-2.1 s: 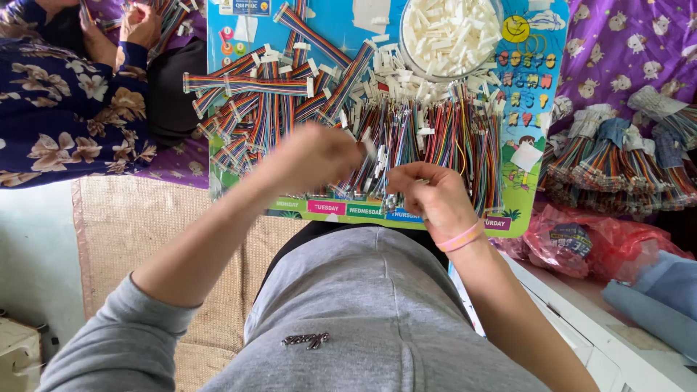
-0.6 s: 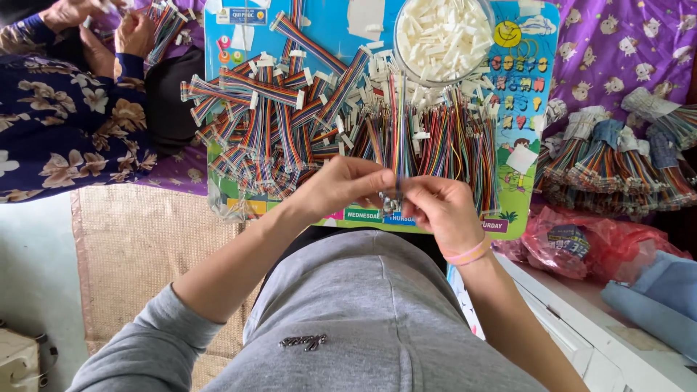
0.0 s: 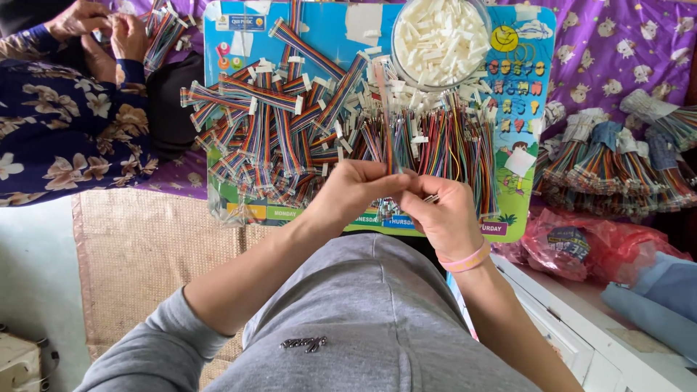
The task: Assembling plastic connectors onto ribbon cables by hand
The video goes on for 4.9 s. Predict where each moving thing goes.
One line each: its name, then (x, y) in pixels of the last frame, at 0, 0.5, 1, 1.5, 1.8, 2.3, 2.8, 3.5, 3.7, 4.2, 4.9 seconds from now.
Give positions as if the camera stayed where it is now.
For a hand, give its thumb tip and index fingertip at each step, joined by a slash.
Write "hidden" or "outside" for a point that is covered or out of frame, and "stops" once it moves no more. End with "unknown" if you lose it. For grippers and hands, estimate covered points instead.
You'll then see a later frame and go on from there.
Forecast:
rainbow ribbon cable: (389, 131) (373, 134) (376, 205) (363, 201) (359, 197) (344, 200) (343, 202) (330, 198) (330, 200) (328, 201) (334, 199)
white plastic connector: hidden hidden hidden hidden hidden (409, 162) (404, 179) (400, 189) stops
handful of white plastic connectors: (431, 199) hidden hidden hidden hidden (425, 201) (428, 209) (441, 210) (441, 211) (442, 213) (429, 192)
left hand: (410, 176)/(411, 189) (390, 150)/(397, 155) (421, 169)/(414, 182) (408, 177)/(410, 183) (400, 168)/(404, 176) (387, 183)/(392, 185) (393, 193)/(396, 198) (380, 203)/(383, 203) (379, 204)/(382, 204) (381, 200)/(385, 202) (384, 202)/(385, 209)
right hand: (391, 194)/(394, 197) (390, 203)/(401, 211) (424, 145)/(407, 150) (421, 145)/(412, 175) (417, 145)/(416, 196) (414, 172)/(397, 154) (403, 184)/(398, 180) (409, 195)/(399, 185) (409, 197)/(397, 183) (410, 194)/(398, 181) (403, 197)/(399, 187)

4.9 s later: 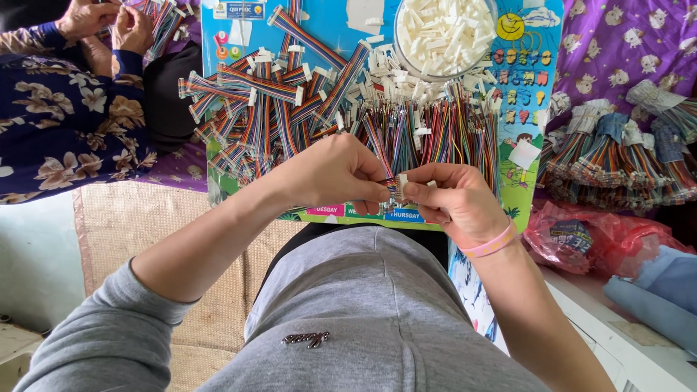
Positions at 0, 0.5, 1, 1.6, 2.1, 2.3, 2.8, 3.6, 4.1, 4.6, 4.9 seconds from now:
rainbow ribbon cable: (335, 194) (338, 190) (333, 188) (262, 117) (258, 109) stops
rainbow ribbon cable: hidden hidden hidden (382, 158) (364, 144) (380, 117) (375, 127) (370, 199) stops
white plastic connector: (402, 185) (401, 182) (393, 178) (336, 123) (298, 86) stops
left hand: (386, 196)/(387, 203) (376, 192)/(383, 209) (386, 189)/(377, 207) (315, 116)/(311, 79) (384, 177)/(397, 173) (384, 160)/(383, 164) (391, 133)/(397, 147) (402, 170)/(404, 182) (403, 172)/(408, 183) (409, 179)/(401, 197) (409, 173)/(407, 188)
right hand: (405, 191)/(401, 181) (401, 190)/(401, 181) (396, 187)/(397, 180) (389, 188)/(401, 204) (389, 186)/(390, 186) (405, 173)/(395, 190) (386, 197)/(390, 204) (419, 146)/(405, 144) (419, 159)/(404, 151) (406, 148)/(395, 148) (399, 139)/(386, 148)

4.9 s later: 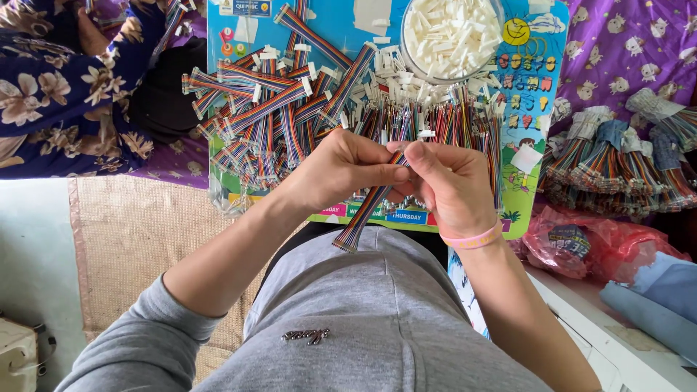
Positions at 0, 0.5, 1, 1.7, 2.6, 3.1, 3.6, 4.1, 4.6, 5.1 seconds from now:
rainbow ribbon cable: (370, 200) (362, 195) (354, 194) (348, 195) (341, 194) (344, 201) (332, 200) (327, 197) (323, 195) (324, 190)
white plastic connector: hidden hidden hidden hidden (409, 163) (409, 182) (397, 183) (394, 183) (397, 181) (390, 179)
left hand: (415, 176)/(412, 191) (405, 168)/(411, 175) (397, 168)/(405, 170) (390, 173)/(395, 170) (385, 177)/(388, 182) (391, 187)/(393, 194) (378, 196)/(383, 197) (374, 191)/(380, 193) (376, 188)/(379, 198) (378, 188)/(380, 201)
right hand: (406, 143)/(391, 151) (415, 135)/(404, 156) (414, 141)/(406, 173) (401, 146)/(396, 171) (420, 170)/(394, 137) (407, 171)/(388, 163) (404, 188)/(395, 174) (402, 188)/(395, 174) (401, 190)/(399, 180) (390, 187)/(393, 185)

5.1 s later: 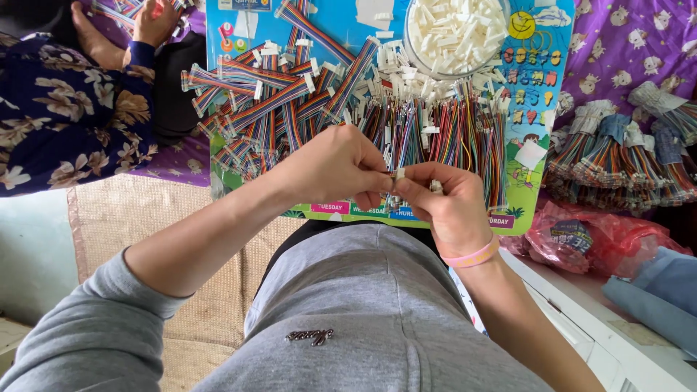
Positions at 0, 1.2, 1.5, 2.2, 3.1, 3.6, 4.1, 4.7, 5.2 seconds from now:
rainbow ribbon cable: (332, 187) (333, 185) (335, 180) (290, 125) (267, 125) stops
rainbow ribbon cable: hidden hidden hidden hidden (404, 144) (374, 138) (380, 196) stops
white plastic connector: (400, 176) (397, 176) (399, 170) (338, 100) (307, 103) stops
left hand: (386, 185)/(387, 198) (381, 174)/(380, 191) (385, 174)/(374, 192) (327, 115)/(327, 127) (393, 166)/(383, 174) (380, 103)/(390, 110) (421, 172)/(417, 184) (416, 172)/(412, 187) (418, 180)/(413, 195)
right hand: (397, 184)/(400, 181) (391, 184)/(394, 182) (397, 177)/(399, 172) (425, 148)/(413, 154) (396, 184)/(398, 195) (381, 204)/(384, 209) (428, 134)/(412, 169) (436, 154)/(422, 154) (426, 148)/(411, 160)

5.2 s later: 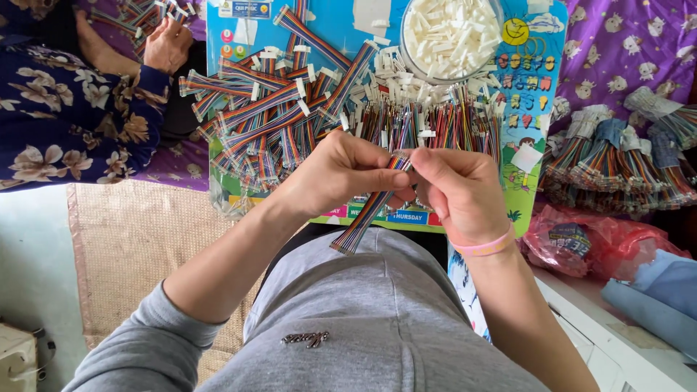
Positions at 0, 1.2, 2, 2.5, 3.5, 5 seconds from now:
rainbow ribbon cable: (374, 203) (368, 195) (361, 212) (364, 210) (336, 202) (329, 199)
white plastic connector: hidden hidden (405, 172) (406, 176) (408, 187) (405, 188)
left hand: (413, 182)/(408, 197) (404, 166)/(407, 178) (404, 200)/(405, 203) (410, 212)/(415, 210) (392, 203)/(396, 204) (384, 200)/(391, 199)
right hand: (420, 151)/(406, 162) (418, 142)/(411, 153) (412, 178)/(400, 154) (408, 179)/(393, 173) (415, 191)/(404, 175) (415, 193)/(404, 174)

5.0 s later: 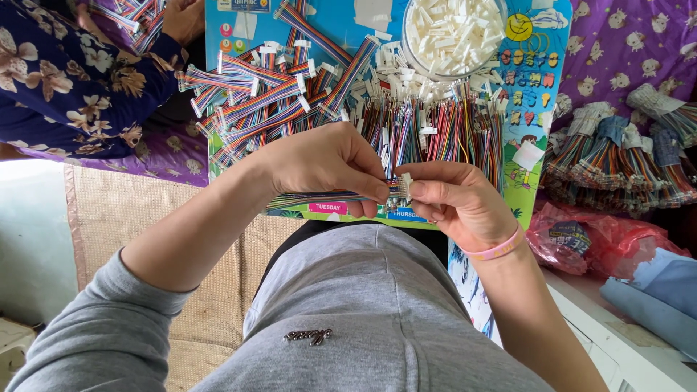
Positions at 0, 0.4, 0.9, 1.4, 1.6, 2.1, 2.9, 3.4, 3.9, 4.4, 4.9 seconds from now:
rainbow ribbon cable: (330, 196) (331, 196) (331, 196) (330, 198) (329, 198) (330, 197) (331, 193) (332, 190) (339, 183) (292, 124) (287, 116)
white plastic connector: (406, 185) (407, 190) (407, 184) (407, 187) (407, 186) (404, 181) (400, 179) (398, 176) (403, 169) (340, 96) (317, 77)
left hand: (385, 198)/(392, 197) (387, 207)/(395, 203) (388, 200)/(395, 197) (386, 203)/(393, 200) (385, 200)/(392, 199) (382, 198)/(391, 198) (384, 189)/(389, 197) (381, 189)/(380, 207) (386, 178)/(367, 190) (329, 111)/(331, 125) (364, 164)/(353, 163)
right hand: (416, 190)/(405, 171) (414, 197)/(404, 177) (415, 190)/(404, 172) (414, 191)/(404, 174) (415, 191)/(403, 174) (408, 191)/(402, 179) (401, 190)/(401, 183) (399, 186)/(400, 181) (402, 176)/(400, 171) (431, 150)/(421, 146) (422, 178)/(419, 185)

